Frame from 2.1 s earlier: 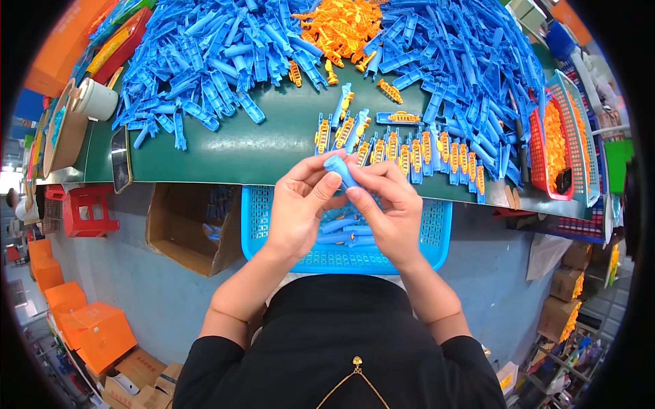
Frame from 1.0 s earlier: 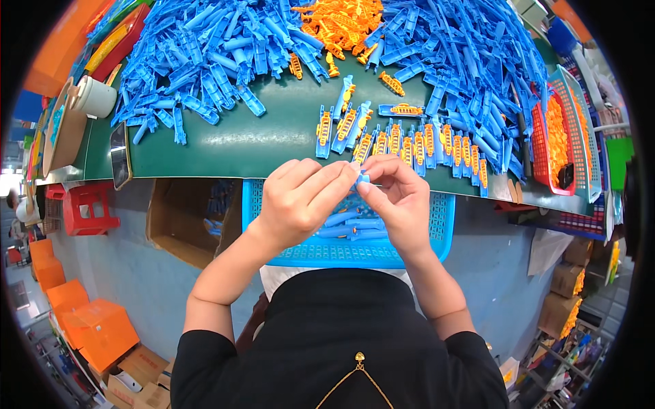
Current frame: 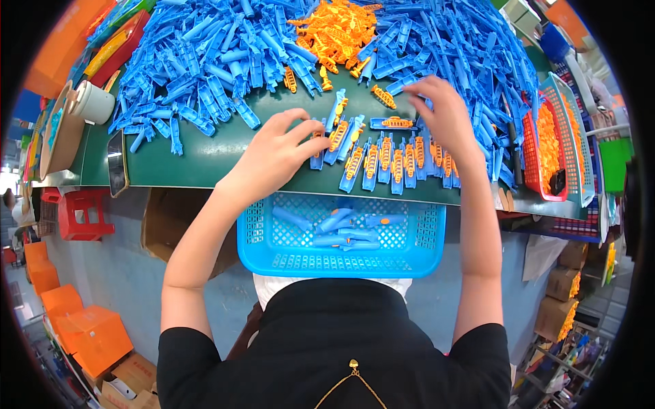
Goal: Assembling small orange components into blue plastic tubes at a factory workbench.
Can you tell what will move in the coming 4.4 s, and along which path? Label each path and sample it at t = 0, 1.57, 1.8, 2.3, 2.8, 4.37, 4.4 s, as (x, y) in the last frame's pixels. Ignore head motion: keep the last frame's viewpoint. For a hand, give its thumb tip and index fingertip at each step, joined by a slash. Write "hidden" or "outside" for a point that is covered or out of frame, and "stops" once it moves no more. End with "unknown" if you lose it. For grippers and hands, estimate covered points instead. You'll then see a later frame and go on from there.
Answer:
blue tube half with orange insert: (317, 145) (327, 186) (332, 182) (336, 189) (335, 196) (327, 203) (331, 200)
blue tube half shell: (403, 84) (342, 175) (342, 174) (342, 177) (338, 187) (326, 201) (330, 198)
left hand: (305, 150)/(319, 144) (319, 172)/(331, 145) (329, 173)/(338, 142) (331, 175)/(336, 146) (326, 178)/(327, 153) (337, 205)/(335, 195) (337, 205)/(337, 194)
right hand: (409, 103)/(405, 95) (349, 188)/(350, 155) (339, 195)/(341, 164) (346, 193)/(339, 166) (330, 206)/(334, 171) (348, 195)/(351, 189) (354, 191)/(356, 187)

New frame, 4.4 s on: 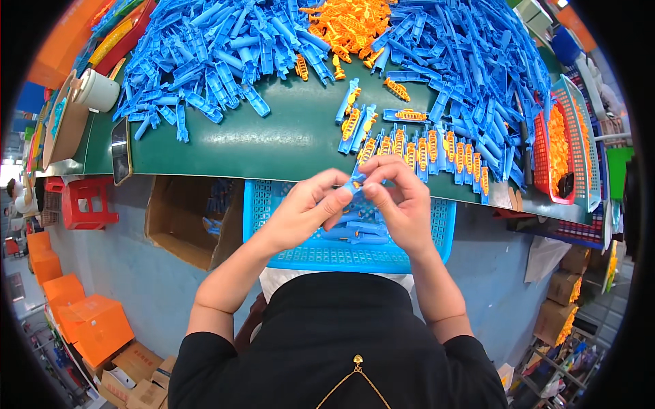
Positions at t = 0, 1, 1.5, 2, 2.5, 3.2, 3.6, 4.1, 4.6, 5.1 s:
blue tube half with orange insert: (348, 100) (337, 90) (307, 106) (323, 157) (349, 160) (356, 172) (344, 173) (361, 169) (363, 173) (370, 163)
blue tube half shell: (439, 105) (439, 106) (441, 76) (349, 147) (363, 149) (356, 159) (346, 167) (361, 164) (363, 170) (370, 161)
left hand: (350, 196)/(350, 185) (326, 96)/(346, 91) (311, 99)/(325, 94) (308, 126)/(339, 120) (338, 145)/(346, 124) (350, 157)/(352, 136) (333, 157)/(329, 138) (350, 184)/(346, 160) (340, 180)/(356, 157) (346, 175)/(343, 158)
right hand: (369, 182)/(370, 178) (448, 122)/(439, 108) (443, 93)/(439, 69) (357, 164)/(359, 131) (368, 172)/(368, 141) (372, 181)/(366, 151) (344, 203)/(351, 163) (386, 179)/(392, 157) (371, 180)/(372, 166) (367, 173)/(367, 159)

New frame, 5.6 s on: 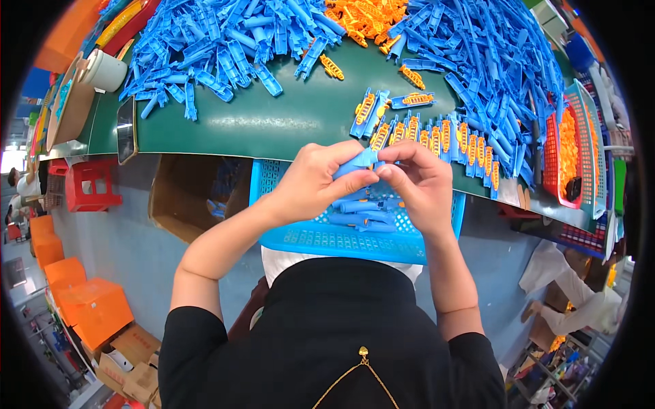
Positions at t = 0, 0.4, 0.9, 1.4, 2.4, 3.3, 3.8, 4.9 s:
blue tube half with orange insert: (356, 165) (367, 178) (376, 224) (419, 219) stops
blue tube half shell: (355, 162) (367, 174) (374, 224) (419, 219) stops
blue tube half with orange insert: (363, 111) (363, 111) (363, 111) (367, 98) (342, 145) (364, 166) (350, 154) (356, 167)
blue tube half shell: hidden hidden hidden (460, 81) (359, 192) (391, 142) (362, 157) (355, 160)
left hand: (373, 186)/(364, 175) (342, 172)/(350, 168) (342, 171)/(342, 162) (351, 120)/(355, 102) (334, 141)/(343, 123) (345, 154)/(355, 135) (340, 151)/(340, 127) (350, 157)/(352, 138)
right hand: (378, 175)/(379, 161) (373, 187)/(385, 158) (393, 176)/(394, 165) (463, 87)/(464, 78) (360, 191)/(352, 165) (391, 162)/(389, 128) (370, 178)/(373, 143) (365, 181)/(364, 150)

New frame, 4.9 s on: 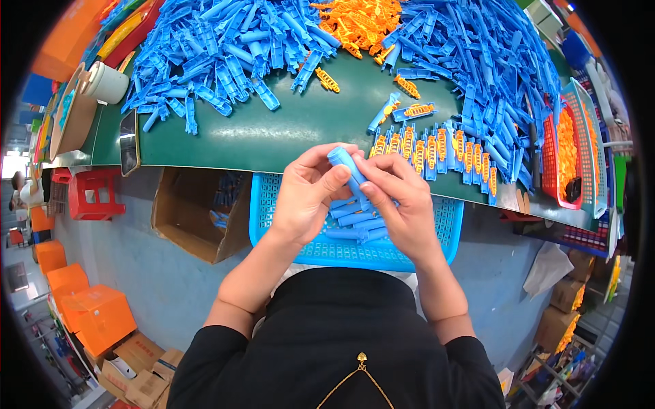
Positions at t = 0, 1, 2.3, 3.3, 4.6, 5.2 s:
blue tube half with orange insert: (348, 177) (367, 175) (362, 202) hidden hidden hidden
blue tube half shell: (350, 170) (367, 172) (359, 198) hidden hidden hidden
blue tube half with orange insert: (385, 112) (385, 112) (385, 112) (342, 109) (362, 145) (364, 150)
blue tube half shell: hidden hidden hidden (426, 123) (368, 135) (362, 141)
left hand: (344, 166)/(346, 147) (351, 189)/(353, 166) (366, 171)/(368, 214) (334, 86)/(354, 90) (339, 124)/(354, 115) (349, 130)/(358, 118)
right hand: (360, 190)/(358, 159) (375, 190)/(380, 172) (392, 193)/(390, 186) (427, 125)/(425, 112) (375, 156)/(378, 124) (369, 163)/(366, 135)

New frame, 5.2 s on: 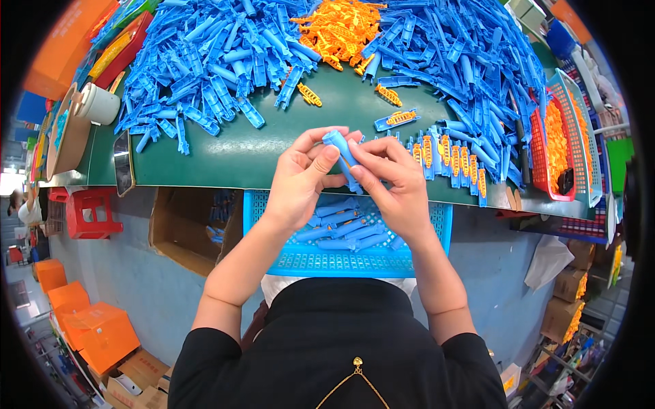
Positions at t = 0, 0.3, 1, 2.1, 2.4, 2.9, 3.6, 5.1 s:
blue tube half with orange insert: (344, 164) (348, 167) (357, 170) (378, 169) (368, 173) (364, 185) (358, 216) hidden
blue tube half shell: (345, 153) (350, 158) (358, 165) (379, 166) (368, 169) (363, 182) (359, 219) hidden
blue tube half with orange insert: (363, 157) (363, 157) (363, 157) (363, 157) (363, 157) (363, 157) (363, 157) (303, 131)
left hand: (332, 143)/(341, 131) (332, 153)/(333, 134) (348, 173)/(341, 148) (356, 173)/(372, 145) (377, 181)/(368, 165) (364, 151)/(371, 196) (335, 178)/(336, 170) (293, 143)/(292, 118)
right hand: (354, 175)/(349, 147) (348, 181)/(362, 155) (367, 182)/(379, 162) (375, 175)/(379, 162) (394, 177)/(389, 161) (392, 163)/(395, 147) (373, 220)/(376, 205) (420, 137)/(418, 110)

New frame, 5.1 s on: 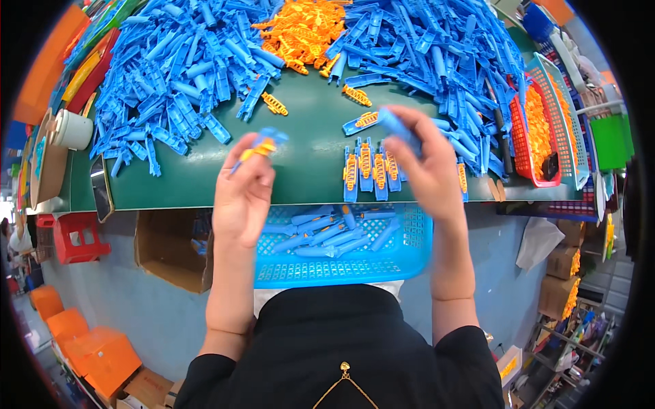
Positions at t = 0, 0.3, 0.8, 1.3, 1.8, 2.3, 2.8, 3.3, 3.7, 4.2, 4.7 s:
blue tube half with orange insert: (259, 150) (269, 176) (266, 185) (247, 174) (289, 184) (300, 175) (322, 175) (347, 178) (337, 193) (344, 223) (324, 253)
blue tube half shell: (399, 130) (325, 194) (329, 158) (293, 145) (303, 165) (304, 163) (313, 167) (341, 172) (327, 188) (340, 219) (321, 250)
left hand: (255, 159)/(253, 133) (283, 172)/(279, 159) (264, 168)/(283, 150) (243, 165)/(252, 145) (287, 171)/(293, 152) (292, 160)/(298, 140) (306, 177)/(293, 147) (322, 182)/(335, 156) (339, 200)/(331, 184) (337, 215)/(335, 232) (311, 249)/(296, 240)
right hand: (388, 140)/(383, 111) (316, 207)/(309, 179) (327, 163)/(320, 147) (309, 162)/(297, 144) (311, 181)/(299, 151) (311, 188)/(308, 151) (332, 191)/(337, 169) (343, 185)/(344, 171) (353, 199)/(349, 178) (351, 224)/(358, 218) (383, 90)/(382, 84)

